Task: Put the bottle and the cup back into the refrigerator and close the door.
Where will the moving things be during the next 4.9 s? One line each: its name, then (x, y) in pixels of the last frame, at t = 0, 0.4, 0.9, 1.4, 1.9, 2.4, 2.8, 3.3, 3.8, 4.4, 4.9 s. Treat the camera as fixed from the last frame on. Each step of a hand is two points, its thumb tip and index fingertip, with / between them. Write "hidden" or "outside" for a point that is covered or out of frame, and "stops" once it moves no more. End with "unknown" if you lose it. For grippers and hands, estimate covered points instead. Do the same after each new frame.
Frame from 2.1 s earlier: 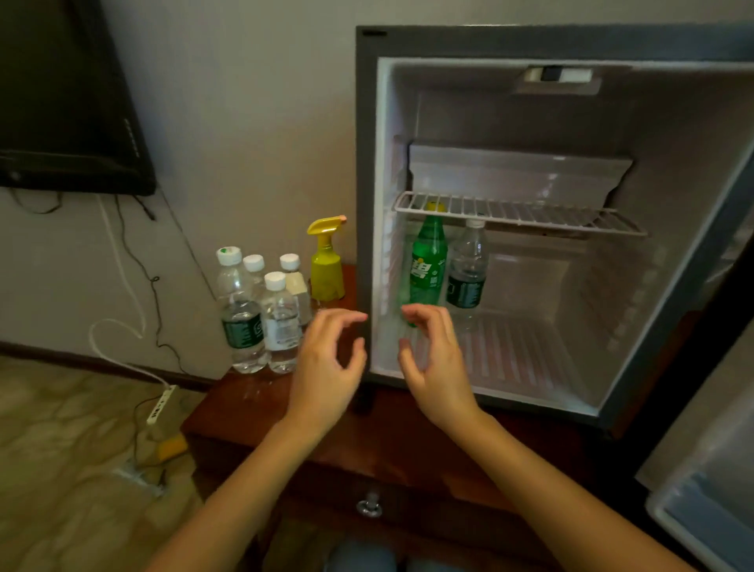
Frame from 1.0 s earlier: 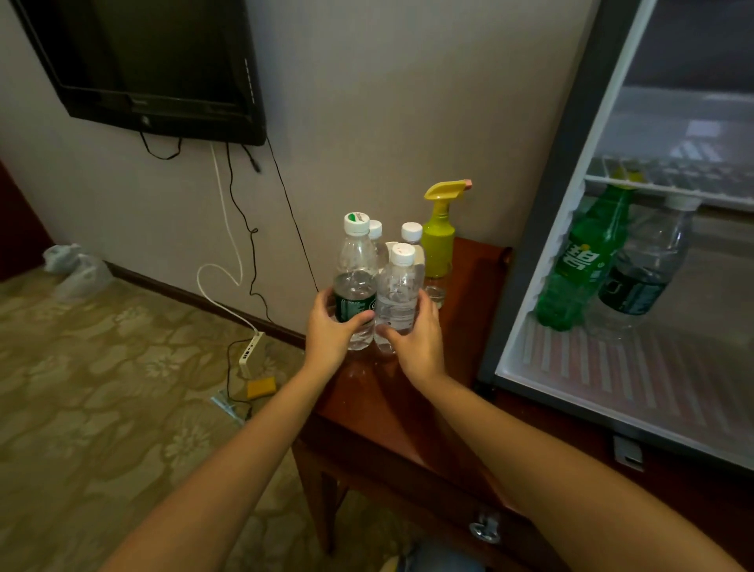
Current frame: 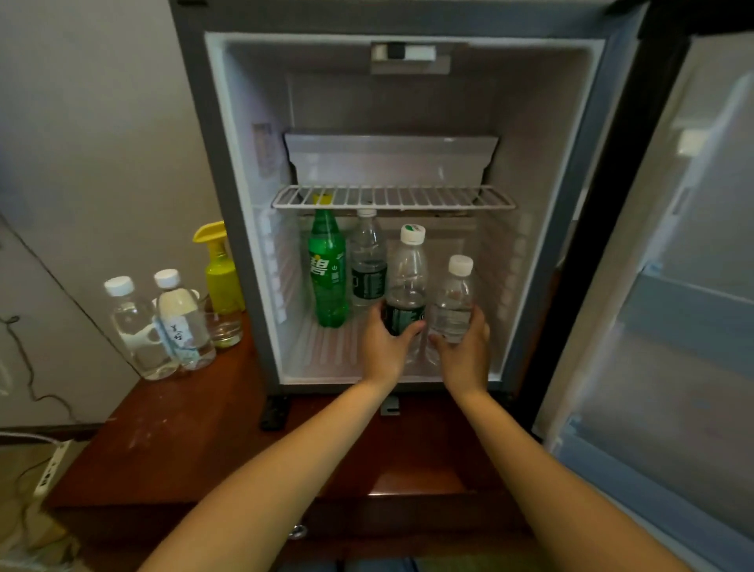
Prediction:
water bottle with dark green label: (405, 295) (408, 282) (407, 272) (412, 270) stops
small water bottle with pale printed label: (451, 310) (446, 293) (447, 279) stops
small clear water bottle: (140, 330) (140, 330) (140, 330) (140, 330) (140, 330) (135, 329) (146, 328) (139, 330) (202, 346) (328, 317) (330, 301)
water bottle with white calligraphy label: (184, 322) (184, 322) (184, 322) (184, 322) (184, 322) (184, 322) (177, 319) (183, 325) (320, 322) (377, 318) (374, 302)
left hand: (424, 320)/(394, 298) (420, 327)/(386, 301) (410, 315)/(401, 308) (405, 317)/(405, 301) (253, 329)/(244, 309) (174, 341)/(125, 329) (160, 348)/(125, 331) (160, 346)/(132, 331) (240, 381)/(206, 339) (347, 336)/(321, 316) (348, 322)/(321, 303)
right hand: (432, 334)/(467, 301) (426, 319)/(462, 289) (433, 299)/(465, 278) (442, 284)/(447, 286) (347, 339)/(354, 287) (243, 382)/(229, 333) (157, 332)/(194, 287) (169, 345)/(193, 304) (291, 357)/(325, 301) (363, 336)/(384, 294) (362, 320)/(386, 284)

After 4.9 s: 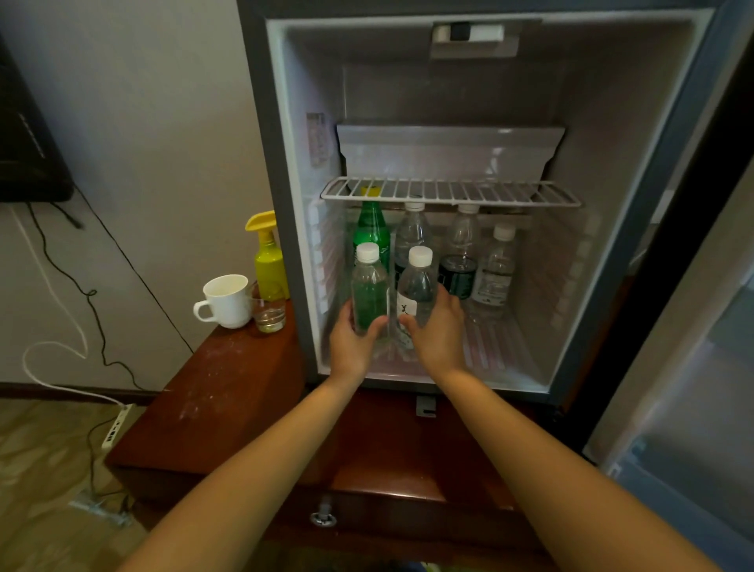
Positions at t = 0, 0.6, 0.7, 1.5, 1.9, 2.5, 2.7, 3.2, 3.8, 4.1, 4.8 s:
white mug: (229, 301) (229, 301) (229, 301) (237, 301) (235, 301) (175, 291) (194, 284) (381, 183) (395, 143) stops
clear drinking glass: (269, 308) (269, 308) (269, 308) (269, 308) (267, 300) (229, 305) (275, 299) (522, 167) (508, 144) (507, 150) (493, 153)
left hand: (388, 317)/(361, 296) (237, 316)/(234, 301) (199, 308)/(191, 298) (215, 300)/(213, 310) (217, 300)/(216, 309) (134, 298)/(140, 311) (127, 296)/(144, 297) (353, 165)/(343, 174) (378, 120)/(362, 137) stops
right hand: (401, 316)/(429, 281) (349, 339)/(366, 278) (296, 353)/(297, 295) (233, 319)/(251, 281) (238, 314)/(286, 286) (197, 316)/(257, 269) (234, 312)/(311, 249) (480, 161)/(558, 127) (480, 134)/(536, 117) (480, 135)/(529, 128) (466, 139)/(513, 127)

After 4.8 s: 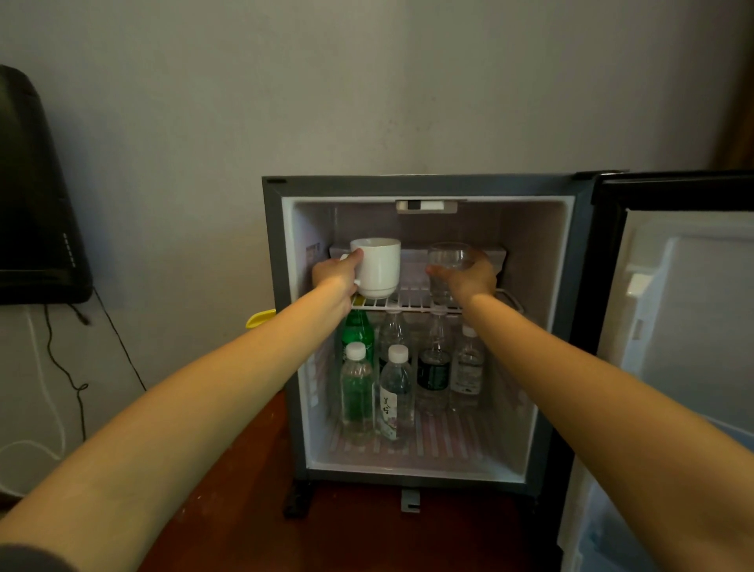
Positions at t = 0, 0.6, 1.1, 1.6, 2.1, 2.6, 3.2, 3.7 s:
mini refrigerator door: (677, 383) (677, 383) (677, 383) outside (649, 450) (472, 444) (437, 386) (450, 373)
left hand: (362, 252)/(351, 260) (393, 281)/(366, 248) (646, 447)/(697, 392) (701, 506)/outside (580, 468)/(610, 421) (288, 243)/(344, 226) (152, 222)/(194, 168) (232, 172)/(241, 190)
right hand: (428, 263)/(465, 251) (444, 272)/(491, 238) (748, 426)/(719, 345) outside unknown

